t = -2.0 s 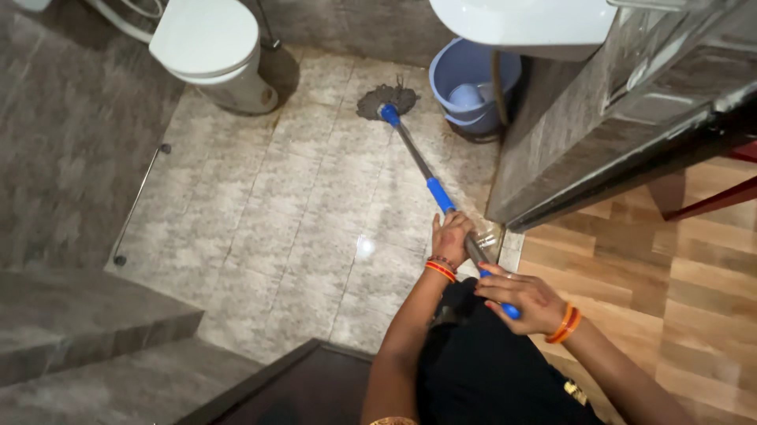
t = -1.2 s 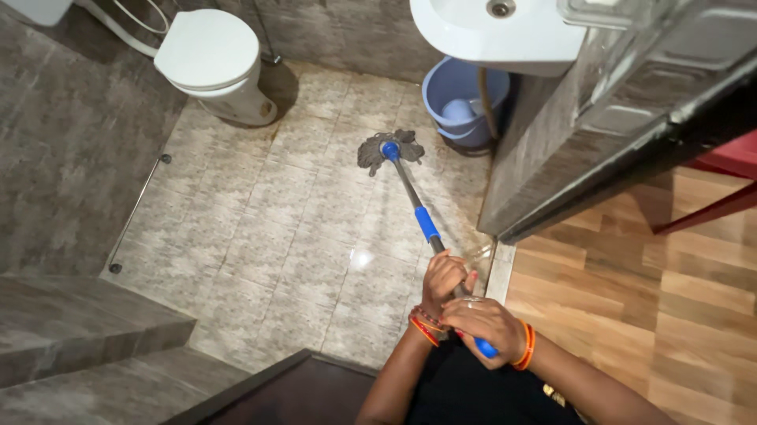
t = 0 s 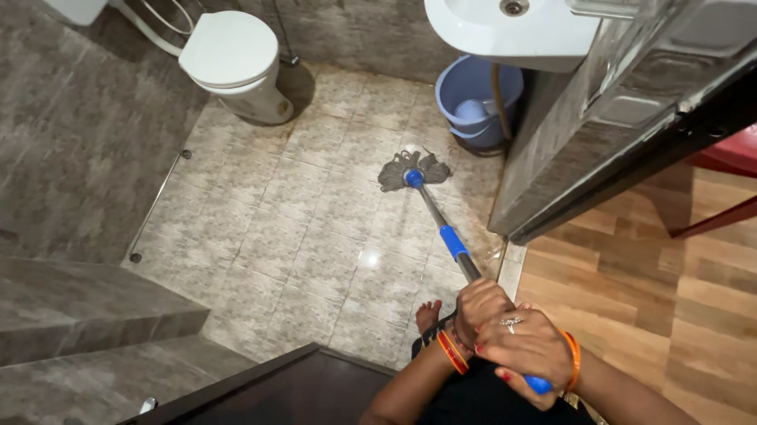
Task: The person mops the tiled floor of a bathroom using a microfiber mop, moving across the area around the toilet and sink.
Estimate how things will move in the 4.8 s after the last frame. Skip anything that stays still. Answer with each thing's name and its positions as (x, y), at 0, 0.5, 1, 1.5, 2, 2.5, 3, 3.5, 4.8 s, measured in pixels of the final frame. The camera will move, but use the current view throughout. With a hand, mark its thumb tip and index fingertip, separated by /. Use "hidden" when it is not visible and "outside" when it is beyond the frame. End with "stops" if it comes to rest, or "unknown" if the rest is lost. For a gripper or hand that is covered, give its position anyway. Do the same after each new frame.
mop with blue and steel handle: (452, 240) (424, 196) (419, 169) (431, 230) (418, 212) (402, 167) (430, 211) (432, 232) (417, 254)
left hand: (525, 309)/(505, 311) (481, 256)/(460, 264) (458, 231)/(457, 229) (494, 289)/(480, 294) (474, 265)/(456, 276) (434, 223)/(432, 216) (489, 274)/(486, 266) (499, 287)/(478, 302) (488, 309)/(478, 312)
right hand: (504, 365)/(484, 354) (455, 298)/(441, 288) (443, 260)/(433, 239) (483, 340)/(460, 324) (457, 314)/(440, 310) (428, 256)/(418, 238) (484, 310)/(467, 298) (490, 354)/(471, 350) (489, 370)/(462, 359)

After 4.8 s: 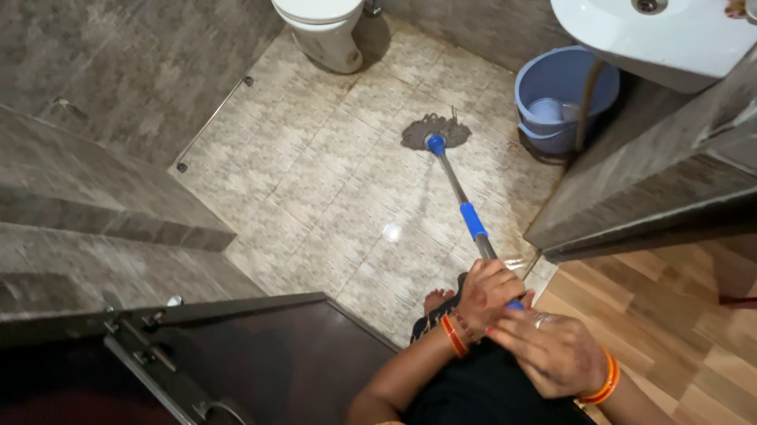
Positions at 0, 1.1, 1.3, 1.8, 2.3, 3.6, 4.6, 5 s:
mop with blue and steel handle: (472, 220) (428, 128) (429, 141) (430, 205) (417, 148) (433, 182) (430, 154) (448, 203)
left hand: (528, 292)/(516, 292) (455, 191)/(455, 185) (463, 209)/(460, 204) (498, 284)/(472, 286) (462, 214)/(446, 217) (494, 253)/(467, 254) (466, 225)/(461, 215) (517, 283)/(492, 283)
right hand: (516, 346)/(494, 327) (450, 218)/(434, 196) (452, 239)/(438, 218) (469, 331)/(445, 318) (435, 245)/(413, 233) (457, 290)/(432, 273) (454, 252)/(446, 233) (476, 327)/(454, 315)

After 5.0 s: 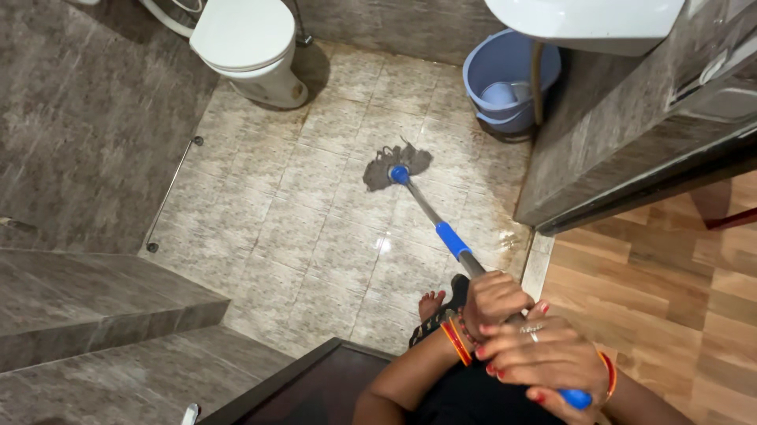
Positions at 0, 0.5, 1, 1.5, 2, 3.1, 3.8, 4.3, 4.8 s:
mop with blue and steel handle: (451, 238) (412, 185) (403, 163) (463, 198) (473, 199) (467, 213) (456, 160) (460, 193) (464, 203)
left hand: (541, 299)/(516, 306) (474, 239)/(463, 245) (440, 215)/(439, 204) (541, 255)/(521, 256) (537, 273)/(517, 273) (521, 279)/(505, 282) (477, 227)/(483, 214) (505, 255)/(502, 250) (511, 262)/(499, 264)
right hand: (527, 376)/(500, 368) (459, 295)/(440, 291) (436, 250)/(429, 245) (523, 307)/(509, 298) (511, 323)/(500, 316) (506, 334)/(486, 319) (473, 261)/(468, 250) (484, 312)/(489, 302) (488, 319)/(493, 322)

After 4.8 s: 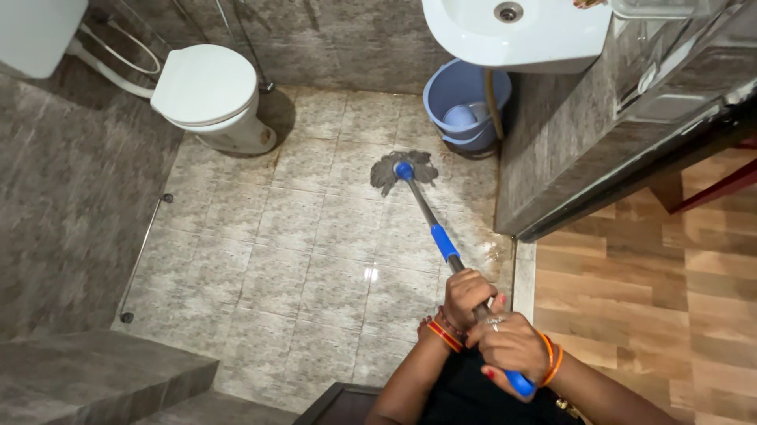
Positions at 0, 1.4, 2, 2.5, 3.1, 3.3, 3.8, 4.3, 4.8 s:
mop with blue and steel handle: (444, 242) (453, 260) (420, 199) (443, 231) (442, 229) (420, 198) (425, 193) (460, 225) (417, 186)
left hand: (500, 294)/(489, 297) (524, 313)/(511, 316) (449, 257)/(453, 244) (491, 287)/(487, 281) (508, 276)/(492, 282) (470, 242)/(460, 246) (460, 250)/(465, 237) (556, 290)/(547, 278) (479, 238)/(470, 239)
right hand: (488, 360)/(493, 363) (514, 393)/(520, 386) (448, 296)/(445, 284) (483, 353)/(487, 340) (485, 331)/(488, 325) (455, 283)/(454, 279) (465, 296)/(462, 274) (548, 313)/(541, 312) (459, 263)/(449, 255)

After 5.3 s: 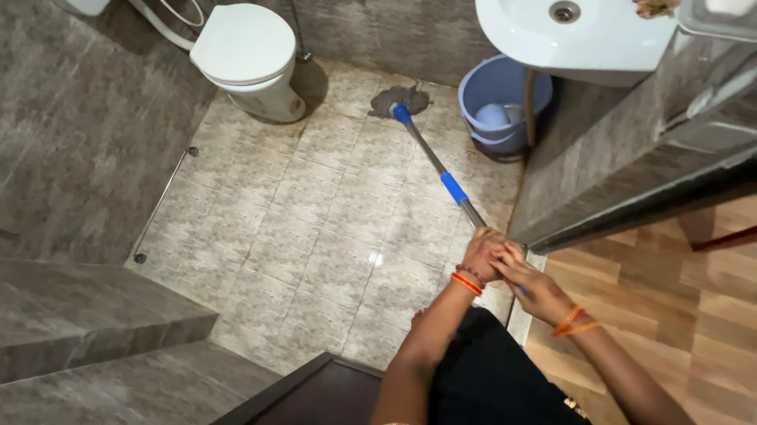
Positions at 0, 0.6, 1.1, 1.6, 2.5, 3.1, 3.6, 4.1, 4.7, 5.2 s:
mop with blue and steel handle: (453, 188) (453, 234) (410, 183) (417, 202) (416, 209) (406, 184) (423, 250) (404, 233) (383, 192) (432, 242)
left hand: (514, 260)/(510, 252) (535, 302)/(517, 304) (456, 246)/(453, 239) (474, 273)/(470, 264) (480, 269)/(475, 264) (454, 243)/(452, 237) (510, 314)/(503, 299) (481, 295)/(473, 277) (437, 248)/(434, 236) (518, 309)/(509, 291)
right hand: (506, 282)/(491, 260) (529, 360)/(502, 364) (452, 273)/(425, 261) (467, 307)/(440, 286) (473, 312)/(441, 307) (449, 271)/(440, 237) (513, 356)/(477, 315) (483, 331)/(446, 304) (446, 273)/(421, 246) (517, 338)/(493, 312)

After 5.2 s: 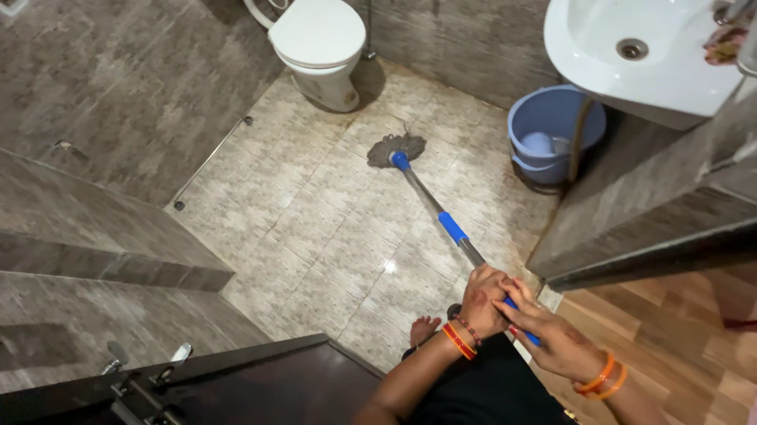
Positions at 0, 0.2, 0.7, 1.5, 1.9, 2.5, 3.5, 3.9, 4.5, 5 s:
mop with blue and steel handle: (452, 228) (460, 237) (431, 217) (441, 227) (438, 250) (416, 197) (396, 266) (350, 211) (410, 227) (512, 278)
left hand: (520, 309)/(516, 290) (530, 311)/(530, 290) (471, 268)/(474, 257) (488, 282)/(486, 268) (492, 296)/(490, 290) (457, 246)/(455, 238) (463, 293)/(456, 293) (404, 241)/(399, 235) (480, 270)/(475, 253) (584, 368)/(597, 350)
right hand: (513, 331)/(495, 299) (532, 349)/(500, 327) (497, 322)/(456, 317) (506, 341)/(483, 324) (504, 383)/(481, 378) (478, 292)/(446, 287) (517, 371)/(477, 372) (436, 289)/(402, 298) (527, 317)/(499, 320) outside

